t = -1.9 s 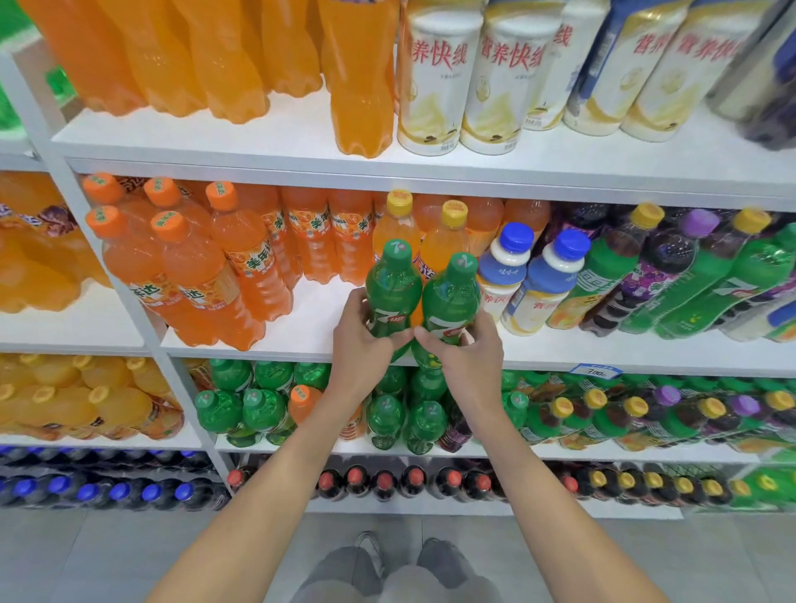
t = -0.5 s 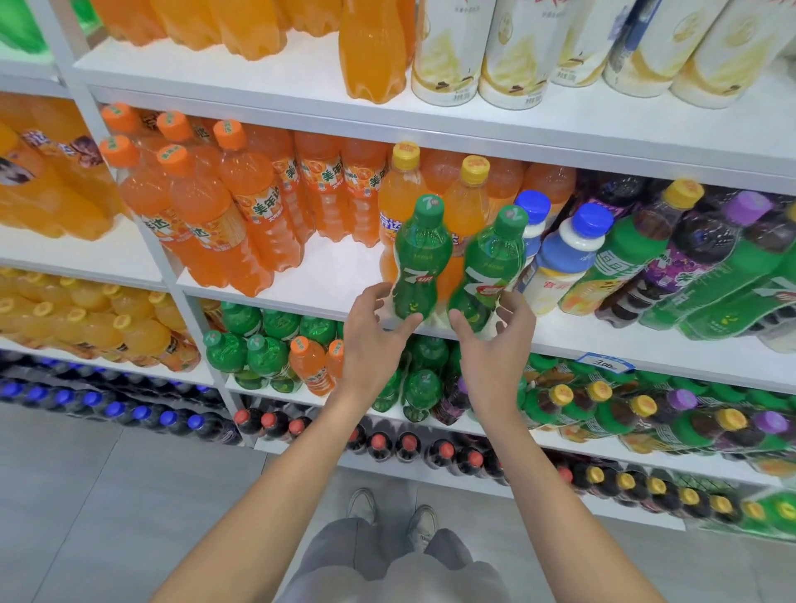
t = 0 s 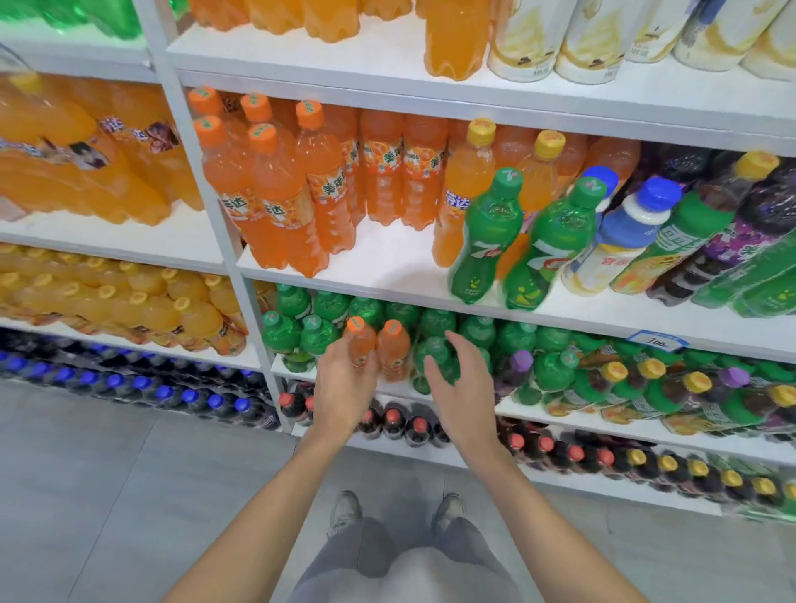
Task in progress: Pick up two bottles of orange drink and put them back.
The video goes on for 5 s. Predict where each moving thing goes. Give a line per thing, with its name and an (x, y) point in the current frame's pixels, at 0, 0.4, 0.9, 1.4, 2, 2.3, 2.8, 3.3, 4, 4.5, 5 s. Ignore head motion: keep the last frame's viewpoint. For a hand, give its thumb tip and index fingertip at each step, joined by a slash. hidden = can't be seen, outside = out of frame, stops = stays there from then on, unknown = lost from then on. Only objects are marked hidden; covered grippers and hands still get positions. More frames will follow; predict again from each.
orange-capped Mirinda bottle: (359, 344) (359, 343) (365, 339) (357, 342) (344, 282) (354, 207) (361, 205) (364, 210) (372, 193) (371, 185) (370, 183)
orange-capped Mirinda bottle: (394, 349) (383, 345) (389, 338) (384, 341) (385, 292) (406, 214) (403, 208) (410, 214) (418, 194) stops
left hand: (374, 350)/(364, 337) (364, 359)/(349, 336) (371, 356)/(353, 326) (364, 355)/(355, 328) (364, 296)/(338, 239) (374, 221)/(348, 166) (380, 212)/(353, 162) (376, 248)/(363, 223) (381, 228)/(355, 223) (376, 221)/(356, 215) (374, 223)/(354, 216)
right hand: (425, 359)/(444, 332) (380, 360)/(397, 342) (377, 354)/(402, 330) (370, 353)/(388, 333) (366, 296)/(397, 254) (378, 217)/(419, 176) (374, 199)/(421, 164) (384, 252)/(409, 228) (388, 229)/(429, 215) (388, 225)/(434, 211) (393, 236)/(435, 217)

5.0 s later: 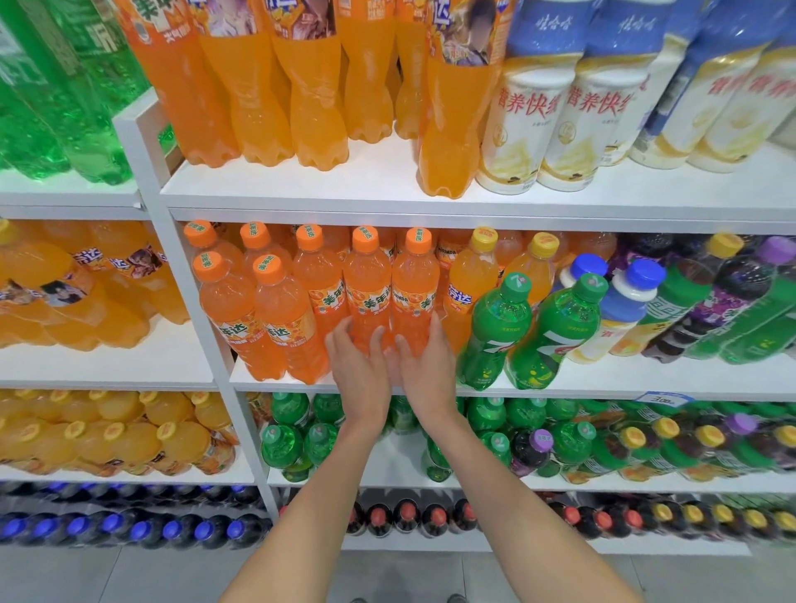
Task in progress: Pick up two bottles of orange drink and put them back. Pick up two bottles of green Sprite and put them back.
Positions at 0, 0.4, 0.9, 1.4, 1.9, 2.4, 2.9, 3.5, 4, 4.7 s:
green 7up bottle: (495, 331) (495, 331) (504, 335) (512, 333) (456, 388) (370, 456) (358, 483) (361, 469) (363, 459) (365, 448)
green 7up bottle: (557, 332) (557, 332) (557, 332) (562, 332) (519, 374) (427, 439) (409, 477) (405, 468) (406, 459) (407, 445)
left hand: (377, 325)/(353, 318) (393, 359)/(375, 341) (510, 369)/(480, 335) (521, 353)/(488, 327) (474, 405)/(447, 378) (395, 468)/(371, 444) (384, 502)/(357, 473) (380, 482)/(360, 461) (378, 473)/(357, 467) (379, 462)/(354, 464)
right hand: (396, 334)/(434, 308) (418, 376)/(434, 347) (533, 383)/(561, 383) (533, 348)/(557, 321) (489, 394)/(505, 364) (400, 463)/(422, 439) (383, 506)/(411, 475) (388, 482)/(411, 461) (389, 477)/(402, 472) (391, 469)/(409, 468)

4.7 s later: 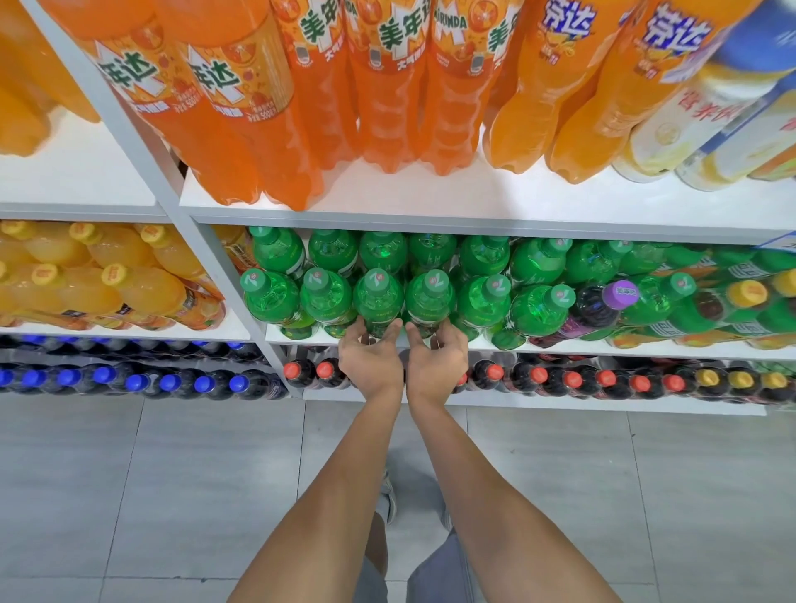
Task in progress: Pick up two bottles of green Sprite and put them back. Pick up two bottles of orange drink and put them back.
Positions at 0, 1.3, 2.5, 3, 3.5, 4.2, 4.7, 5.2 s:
yellow-capped Fanta bottle: (557, 37) (557, 37) (561, 31) (592, 56) (666, 59) hidden hidden hidden
yellow-capped Fanta bottle: (653, 50) (653, 50) (663, 32) (722, 65) outside hidden hidden hidden
left hand: (395, 319)/(364, 321) (318, 351)/(300, 326) (589, 94)/(515, 26) (640, 114)/(602, 46) outside/(625, 28) unknown
right hand: (409, 327)/(431, 327) (410, 331)/(428, 297) (612, 85)/(690, 51) (686, 79)/(732, 21) outside unknown

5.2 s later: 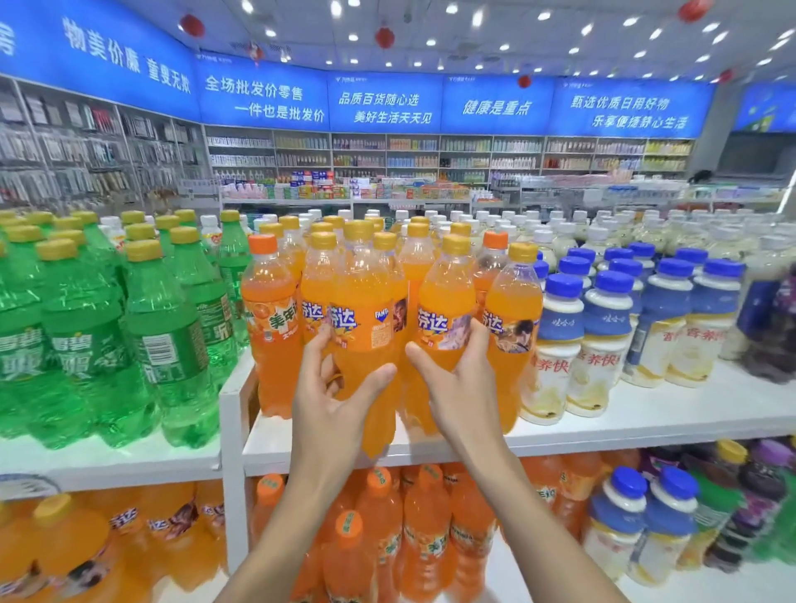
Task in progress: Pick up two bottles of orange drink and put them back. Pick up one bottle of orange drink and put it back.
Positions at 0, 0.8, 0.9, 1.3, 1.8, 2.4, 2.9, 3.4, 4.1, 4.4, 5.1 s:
yellow-capped Fanta bottle: (364, 341) (349, 346) (347, 346) (348, 343) (346, 344) (350, 344) (362, 340) stops
yellow-capped Fanta bottle: (444, 333) (433, 317) stops
yellow-capped Fanta bottle: (511, 336) (511, 336) (511, 336) (511, 336) (510, 334) (459, 342) (432, 338) stops
orange-capped Mirinda bottle: (489, 274) (489, 274) (489, 274) (489, 274) (489, 274) (489, 274) (489, 274) (489, 274) (489, 307) (490, 314) (601, 423)
left hand: (396, 365)/(341, 319) (375, 372)/(321, 335) (375, 371)/(320, 334) (375, 372)/(318, 333) (378, 372)/(321, 332) (378, 366)/(325, 330) (391, 369)/(333, 331) (394, 368)/(333, 334) (392, 370)/(335, 331) (392, 370)/(333, 332) (391, 376)/(336, 339)
right hand: (405, 335)/(459, 308) (417, 355)/(463, 323) (417, 352)/(462, 322) (419, 366)/(461, 333) (475, 386)/(525, 359) (432, 389)/(464, 364) (405, 385)/(444, 354) (480, 349)/(510, 320) (459, 350)/(508, 323) (461, 355)/(505, 325) (556, 462)/(571, 422)

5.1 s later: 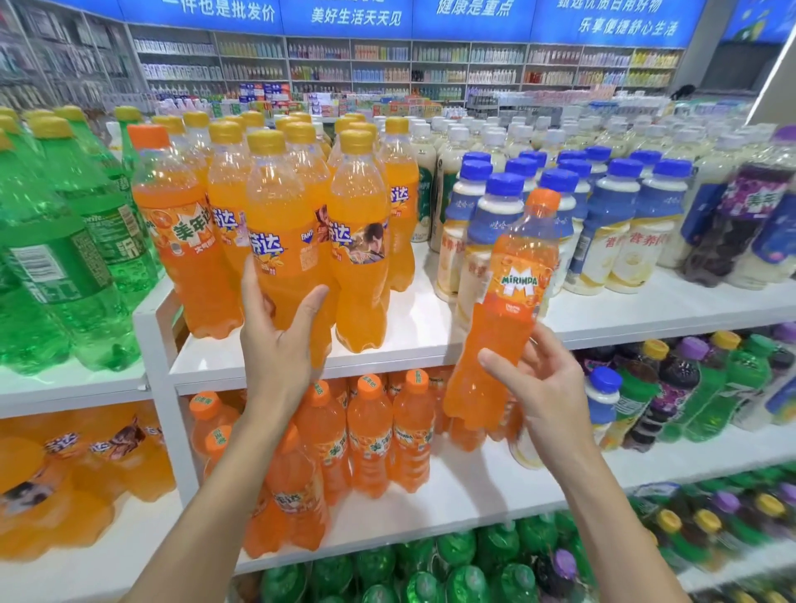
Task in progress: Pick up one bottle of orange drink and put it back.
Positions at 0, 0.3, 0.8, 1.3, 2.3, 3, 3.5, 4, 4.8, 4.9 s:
yellow-capped Fanta bottle: (286, 251) (281, 283) (302, 332) (314, 344) (294, 341) (284, 333) (268, 317) (256, 339) outside outside
yellow-capped Fanta bottle: (359, 241) (359, 241) (359, 241) (359, 241) (359, 241) (413, 238) (417, 220) stops
orange-capped Mirinda bottle: (507, 311) (513, 392) (471, 426) (454, 418) (448, 421) stops
left hand: (314, 285)/(253, 249) (320, 321)/(264, 281) (340, 381)/(286, 332) (353, 392)/(300, 340) (330, 375)/(277, 327) (327, 364)/(264, 315) (312, 344)/(248, 302) (303, 366)/(241, 329) (31, 447)/(11, 363) (8, 452)/(1, 364)
right hand: (482, 362)/(499, 324) (490, 443)/(512, 400) (453, 471)/(478, 424) (435, 451)/(459, 412) (381, 306)/(411, 277) (387, 263)/(432, 231) (394, 248)/(435, 216) (396, 273)/(437, 233) (95, 181)/(165, 119) (101, 192)/(180, 129)

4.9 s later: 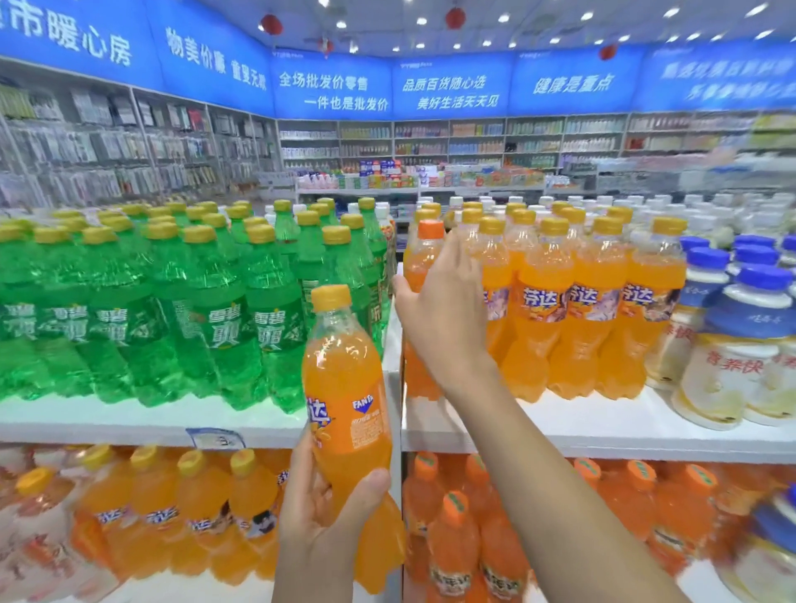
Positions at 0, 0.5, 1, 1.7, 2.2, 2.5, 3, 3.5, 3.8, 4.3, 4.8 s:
yellow-capped Fanta bottle: (350, 430) (354, 430) (365, 428) (486, 441) (651, 498) (694, 516) (675, 514) (636, 490) (566, 440) (462, 328) (428, 313)
orange-capped Mirinda bottle: (424, 292) (426, 309) (454, 325) (624, 465) (786, 569) (752, 567) (733, 544) (736, 544) stops
left hand: (391, 498)/(340, 412) (398, 494)/(345, 407) (415, 478)/(365, 410) (521, 499)/(483, 431) (703, 564)/(629, 486) (774, 579)/(650, 491) (744, 570)/(635, 487) (700, 545)/(606, 470) (618, 500)/(544, 433) (501, 363)/(443, 332) (469, 335)/(415, 308)
right hand: (397, 273)/(458, 224) (396, 306)/(449, 265) (418, 344)/(448, 317) (599, 495)/(615, 454) (754, 598)/(773, 552) (723, 590)/(743, 544) (706, 573)/(725, 532) (705, 593)/(716, 558) (709, 577)/(741, 601) outside/(706, 595) (652, 597)/(669, 586)

